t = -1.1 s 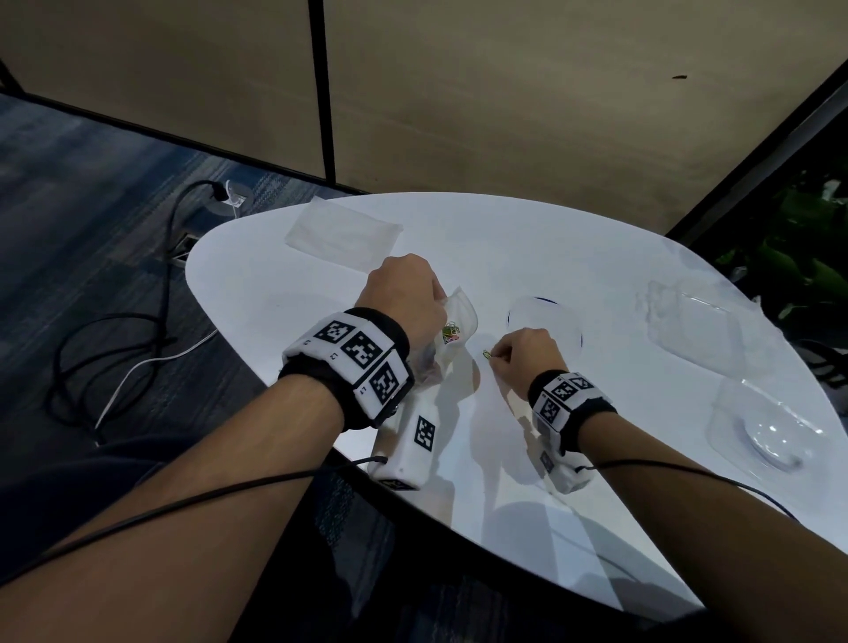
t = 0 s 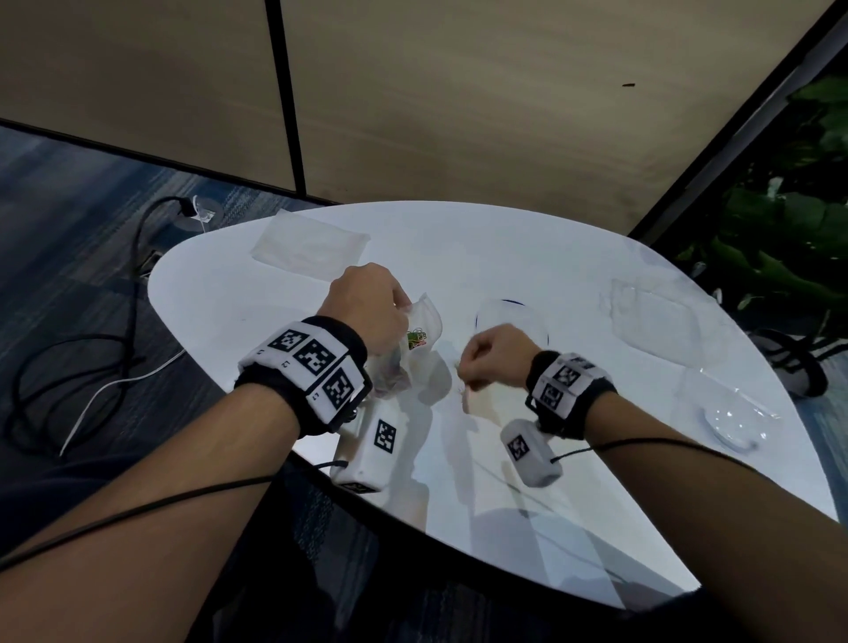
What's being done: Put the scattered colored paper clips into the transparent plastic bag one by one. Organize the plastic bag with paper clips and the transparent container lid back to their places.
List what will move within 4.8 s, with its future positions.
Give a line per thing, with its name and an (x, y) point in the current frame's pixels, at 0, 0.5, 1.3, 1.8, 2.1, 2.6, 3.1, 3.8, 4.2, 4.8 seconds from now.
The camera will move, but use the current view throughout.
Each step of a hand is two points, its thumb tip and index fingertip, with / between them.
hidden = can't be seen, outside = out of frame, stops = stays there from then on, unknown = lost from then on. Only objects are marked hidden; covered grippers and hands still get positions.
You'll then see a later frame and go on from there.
plastic bag of colored paper clips: (408, 345) (399, 353) (429, 363) (448, 365) (460, 340) (472, 324) stops
small green paper clip: (458, 366) (418, 336) hidden hidden hidden hidden hidden hidden hidden hidden
empty translucent plastic bag: (309, 245) (309, 245) (309, 245) (309, 245) (309, 245) (309, 245) (392, 289) (586, 357) stops
clear rectangular plastic tray: (656, 322) (656, 322) (656, 322) (656, 322) (656, 322) (656, 322) (626, 332) (629, 369) (623, 370) (629, 368)
clear domed plastic lid: (729, 419) (729, 419) (729, 419) (729, 419) (729, 419) (729, 419) (729, 419) (729, 419) (730, 419) (749, 323)
left hand: (395, 312)/(411, 316) (402, 311)/(413, 311) (454, 319)/(462, 319) (462, 315)/(463, 321) (421, 289)/(419, 293) (368, 286)/(364, 277) (391, 289)/(386, 285) (570, 354)/(588, 343) (578, 351)/(603, 347) (611, 373)/(608, 353)
right hand: (463, 379)/(468, 374) (426, 332)/(426, 330) (455, 331)/(457, 343) (488, 325)/(479, 341) (508, 306)/(498, 319) (625, 354)/(621, 337) (600, 366)/(583, 358) (704, 388)/(726, 368) (696, 413)/(777, 422) (790, 335)/(812, 324)

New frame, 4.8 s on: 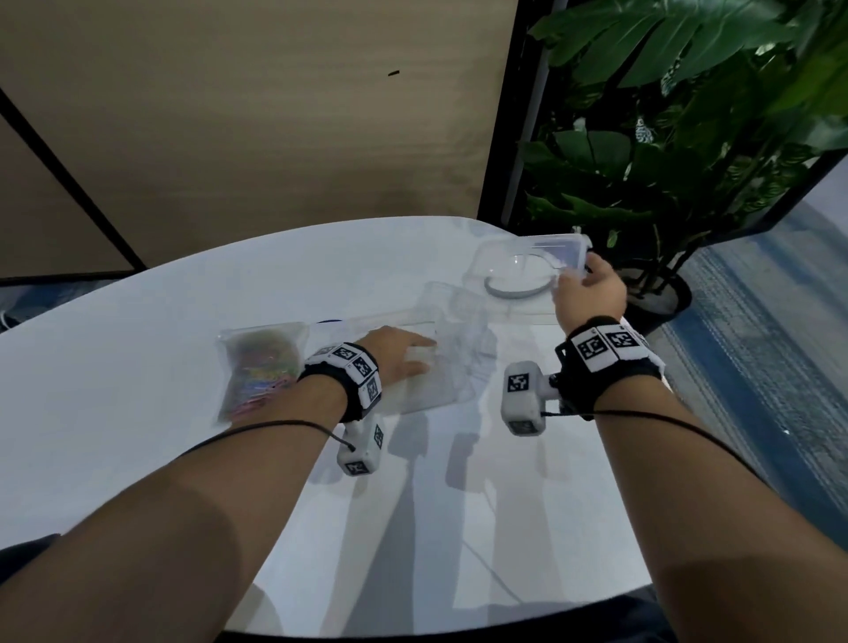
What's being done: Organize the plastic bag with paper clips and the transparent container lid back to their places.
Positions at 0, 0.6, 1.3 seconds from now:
clear rectangular plastic tray: (444, 355) (397, 390) (397, 390)
clear domed plastic lid: (522, 276) (397, 352) (390, 353)
left hand: (429, 366)/(431, 344) (339, 350)/(338, 351) (350, 362)/(334, 353)
right hand: (566, 274)/(588, 256) (440, 344)/(447, 321) (437, 343)/(452, 355)

